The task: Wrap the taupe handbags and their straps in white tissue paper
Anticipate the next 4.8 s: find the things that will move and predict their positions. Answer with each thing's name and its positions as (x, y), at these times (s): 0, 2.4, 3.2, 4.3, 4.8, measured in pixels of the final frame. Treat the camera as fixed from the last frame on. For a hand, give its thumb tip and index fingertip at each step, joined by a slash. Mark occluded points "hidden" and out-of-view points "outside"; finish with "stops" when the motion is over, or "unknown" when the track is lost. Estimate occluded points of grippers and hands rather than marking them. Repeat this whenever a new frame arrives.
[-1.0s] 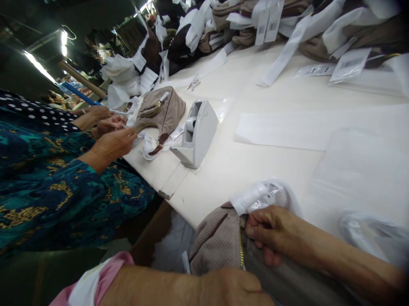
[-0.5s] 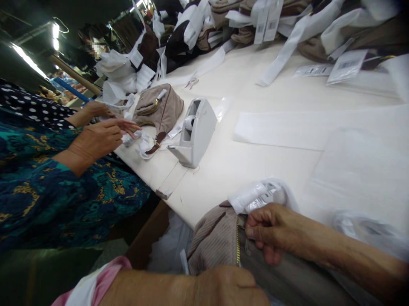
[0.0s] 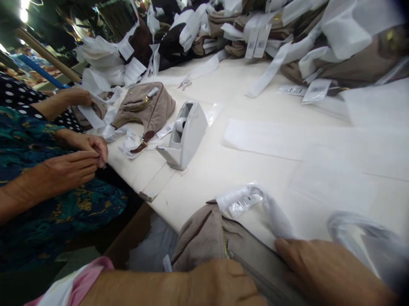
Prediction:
taupe handbag with gold zipper: (240, 259) (325, 256) (306, 236) (318, 245) (329, 252)
left hand: outside (327, 212)/(324, 200) (334, 215)/(324, 204) outside outside
right hand: (296, 269)/(284, 269) outside outside outside outside

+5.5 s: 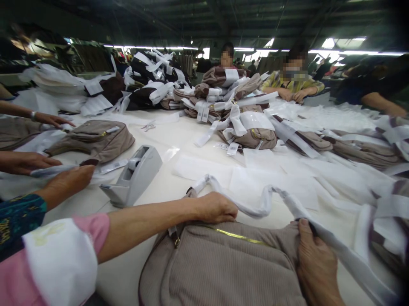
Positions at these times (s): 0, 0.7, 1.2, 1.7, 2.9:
taupe handbag with gold zipper: (224, 265) (217, 270) (220, 268) (222, 265) outside
left hand: (231, 221)/(230, 223) (204, 214)/(202, 215) (193, 211)/(194, 214) (186, 197)/(185, 200) outside
right hand: (302, 220)/(293, 235) (207, 225)/(210, 232) (204, 233)/(206, 235) (202, 236)/(205, 242) outside

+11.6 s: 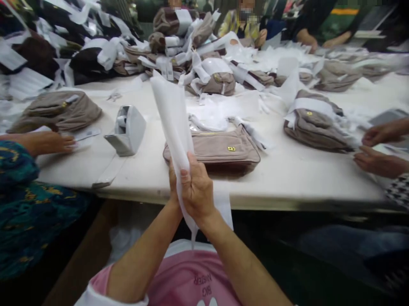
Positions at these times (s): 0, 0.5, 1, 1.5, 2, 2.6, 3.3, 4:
bunch of white tissue paper: (177, 140) (117, 148) (78, 196) (168, 203) (160, 182) (179, 161) (205, 198) (218, 168)
left hand: (174, 160)/(182, 155) (134, 173)/(152, 167) (117, 208)/(131, 199) (151, 186)/(160, 179) (146, 178)/(161, 169) (160, 151)/(169, 143) (209, 193)/(206, 191) (206, 166)/(211, 168)
right hand: (180, 171)/(186, 153) (151, 192)/(151, 176) (114, 224)/(111, 209) (193, 203)/(191, 195) (180, 205)/(175, 187) (190, 182)/(189, 141) (231, 195)/(220, 190) (228, 168)/(222, 167)

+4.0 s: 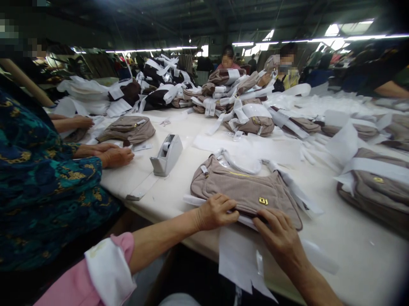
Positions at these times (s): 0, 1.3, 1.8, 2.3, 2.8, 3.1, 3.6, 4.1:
taupe handbag with gold zipper: (246, 192) (256, 183) (255, 190) (256, 186) (255, 190) (253, 191) (251, 192) (254, 186)
bunch of white tissue paper: (249, 222) (275, 201) (271, 222) (266, 215) (265, 218) (261, 220) (257, 223) (256, 214)
left hand: (235, 216)/(240, 220) (243, 191)/(244, 183) (251, 203)/(249, 202) (240, 207)/(248, 201) (240, 208)/(248, 201) (240, 210)/(249, 205) (243, 214)/(255, 211) (244, 208)/(254, 202)
right hand: (262, 226)/(254, 222) (254, 205)/(255, 199) (251, 209)/(256, 208) (258, 203)/(253, 200) (255, 208)/(259, 208) (253, 221)/(253, 225) (262, 232)/(268, 216) (270, 220)/(261, 207)

